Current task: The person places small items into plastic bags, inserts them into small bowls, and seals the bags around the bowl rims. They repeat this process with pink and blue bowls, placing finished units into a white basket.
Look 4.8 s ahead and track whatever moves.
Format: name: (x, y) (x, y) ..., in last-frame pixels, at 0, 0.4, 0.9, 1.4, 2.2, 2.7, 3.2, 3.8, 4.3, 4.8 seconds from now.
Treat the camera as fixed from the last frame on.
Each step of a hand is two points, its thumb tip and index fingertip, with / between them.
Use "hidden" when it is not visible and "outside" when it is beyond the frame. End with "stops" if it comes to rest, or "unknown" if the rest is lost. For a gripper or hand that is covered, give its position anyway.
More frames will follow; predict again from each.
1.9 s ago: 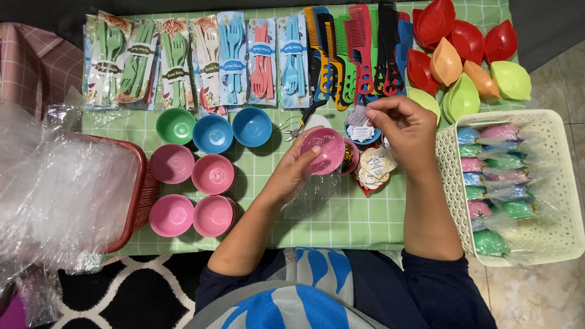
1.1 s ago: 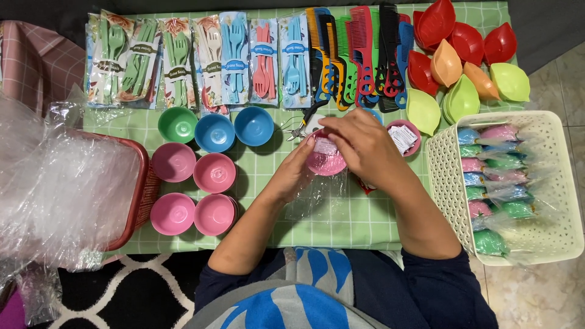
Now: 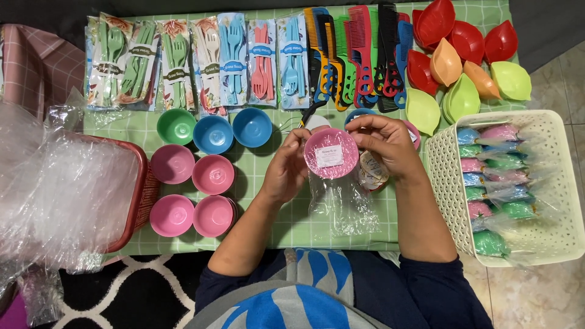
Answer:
small pink bowl: (331, 154) (331, 177) (324, 188) (341, 182) (336, 187) (335, 189) (340, 193) (332, 168) (332, 171) (337, 177)
clear plastic bag: (336, 181) (331, 182) (321, 185) (340, 177) (337, 176) (338, 180) (341, 180) (332, 160) (333, 161) (336, 164)
white paper label: (329, 156) (327, 171) (319, 182) (340, 177) (335, 186) (335, 187) (341, 189) (331, 166) (333, 173) (340, 178)
left hand: (295, 141)/(308, 137) (308, 149)/(312, 149) (310, 144)/(313, 145) (339, 171)/(345, 147) (340, 180)/(344, 144) (343, 180)/(346, 147) (335, 159)/(350, 158) (311, 146)/(327, 141) (303, 149)/(319, 146) (307, 145)/(329, 145)
right hand: (351, 139)/(349, 128) (352, 151)/(342, 154) (337, 177)/(334, 167) (359, 155)/(359, 149) (357, 162)/(353, 154) (353, 152)/(338, 152) (351, 149)/(341, 143) (360, 123)/(352, 135) (358, 123)/(348, 131) (357, 124)/(348, 130)

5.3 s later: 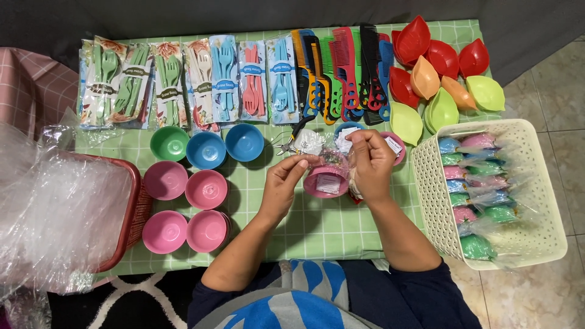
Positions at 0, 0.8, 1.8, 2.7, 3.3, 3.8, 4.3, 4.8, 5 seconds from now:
small pink bowl: (326, 181) (318, 196) (309, 191) (314, 190) (317, 191) (321, 184) (314, 173) (317, 190) (315, 193)
clear plastic bag: (327, 172) (322, 184) (315, 182) (318, 184) (322, 185) (324, 181) (319, 171) (313, 181) (312, 184)
white paper label: (328, 184) (314, 199) (307, 193) (310, 195) hidden hidden hidden (315, 190) (313, 193)
left hand: (306, 161)/(318, 157) (315, 171)/(324, 164) (310, 164)/(313, 164) (315, 173)/(316, 178) (325, 174)/(320, 167) (317, 172)/(316, 168) (301, 165)/(302, 165) stops
right hand: (358, 134)/(348, 140) (327, 158)/(317, 160) (324, 153)/(318, 164) (326, 166)/(318, 166) (324, 162)/(323, 166) (325, 162)/(323, 168) (336, 183)/(324, 135) (307, 170)/(306, 164) (306, 171)/(304, 168)

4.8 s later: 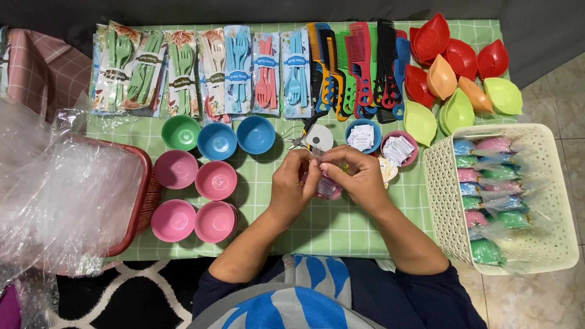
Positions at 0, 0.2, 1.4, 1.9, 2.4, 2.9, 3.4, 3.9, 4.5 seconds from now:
left hand: (315, 161)/(313, 159) (314, 159)/(313, 160) (327, 168)/(325, 158) (323, 166)/(323, 162) (328, 170)/(328, 167) (316, 162)/(314, 165) (315, 158)/(318, 165) (324, 171)/(321, 164) (329, 170)/(326, 168)
right hand: (320, 166)/(319, 160) (319, 167)/(317, 163) (337, 153)/(335, 148) (331, 160)/(331, 154) (332, 161)/(333, 154) (322, 167)/(323, 162) (326, 164)/(322, 166) (327, 163)/(326, 162) (338, 156)/(330, 153)

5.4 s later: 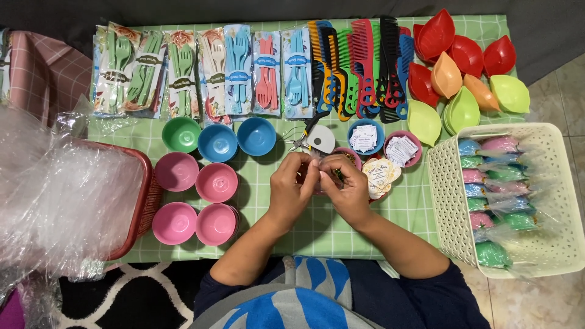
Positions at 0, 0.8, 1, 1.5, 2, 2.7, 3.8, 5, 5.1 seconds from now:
small pink bowl: (320, 178) hidden hidden hidden (322, 165) (326, 166) (323, 172) (324, 198) (326, 210)
clear plastic bag: (317, 161) (321, 161) (321, 164) (319, 163) (320, 163) (323, 164) (324, 165) (324, 195) (327, 204)
white paper label: hidden hidden hidden hidden hidden hidden hidden (328, 202) (330, 215)
left hand: (314, 162)/(313, 165) (326, 168)/(322, 164) (327, 167)/(322, 164) (317, 160)/(317, 163) (312, 158)/(316, 163) (313, 160)/(319, 164) (328, 171)/(330, 165) (324, 177)/(323, 166) (327, 182)/(329, 171)
right hand: (318, 171)/(321, 171) (328, 164)/(325, 163) (326, 166)/(323, 165) (320, 169)/(323, 167) (320, 170)/(320, 167) (320, 171)/(321, 171) (331, 165)/(329, 157) (330, 172)/(329, 174) (329, 175)/(328, 174)

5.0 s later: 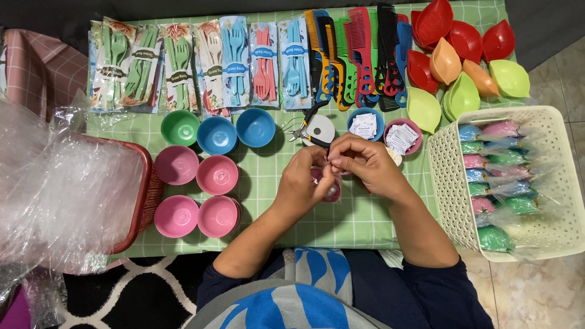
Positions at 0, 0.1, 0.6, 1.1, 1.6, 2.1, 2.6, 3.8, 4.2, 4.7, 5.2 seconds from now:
small pink bowl: (325, 186) (328, 197) (325, 207) (338, 193) (317, 167) (314, 168) (314, 168) (311, 168) (316, 170) (325, 179) (331, 177)
clear plastic bag: (325, 182) (329, 191) (326, 200) (337, 188) (314, 163) (311, 161) (311, 162) (309, 162) (314, 164) (324, 173) (330, 172)
white paper label: (330, 189) (332, 202) (325, 210) (335, 194) (316, 170) (311, 170) (310, 172) (307, 171) (312, 175) (320, 183) (325, 185)
left hand: (325, 165)/(324, 153) (328, 169)/(329, 159) (330, 169)/(341, 176) (335, 173)/(343, 175) (305, 144)/(313, 151) (304, 140)/(310, 148) (306, 140)/(312, 148) (303, 141)/(310, 147) (316, 141)/(321, 148) (330, 158)/(336, 163) (339, 157)/(343, 158)
right hand: (331, 159)/(330, 161) (330, 161)/(328, 161) (340, 168)/(336, 168) (342, 156)/(340, 156) (355, 153)/(356, 150) (353, 157)/(357, 154) (354, 156)/(355, 151) (345, 153)/(344, 151) (351, 153)/(348, 148) (349, 152)/(348, 146) (344, 154)/(344, 149)

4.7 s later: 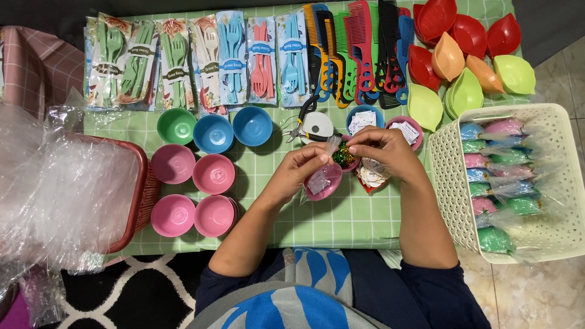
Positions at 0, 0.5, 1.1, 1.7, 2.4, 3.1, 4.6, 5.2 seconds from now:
small pink bowl: (323, 179) (330, 176) (329, 175) (329, 186) (330, 201) (322, 175) (340, 188) (340, 190)
clear plastic bag: (322, 173) (329, 172) (329, 169) (349, 172) (332, 192) (344, 166) (339, 182) (338, 184)
white paper label: (318, 183) (324, 184) (324, 178) (326, 191) (329, 207) hidden (342, 189) (341, 193)
gold twist tie: (345, 149) (341, 154) (339, 151) (349, 165) (355, 170) hidden (341, 167) (339, 166)
left hand: (329, 157)/(335, 163) (338, 156)/(342, 157) (336, 152)/(340, 155) (342, 178)/(342, 179) (343, 175)/(346, 183) (341, 172)/(344, 172) (335, 172)/(339, 169) (333, 171)/(336, 169)
right hand: (348, 151)/(347, 145) (343, 154)/(343, 148) (342, 154)/(342, 148) (351, 161)/(348, 163) (365, 171)/(367, 171) (356, 164)/(356, 164) (350, 168)/(347, 168) (341, 165)/(341, 160)

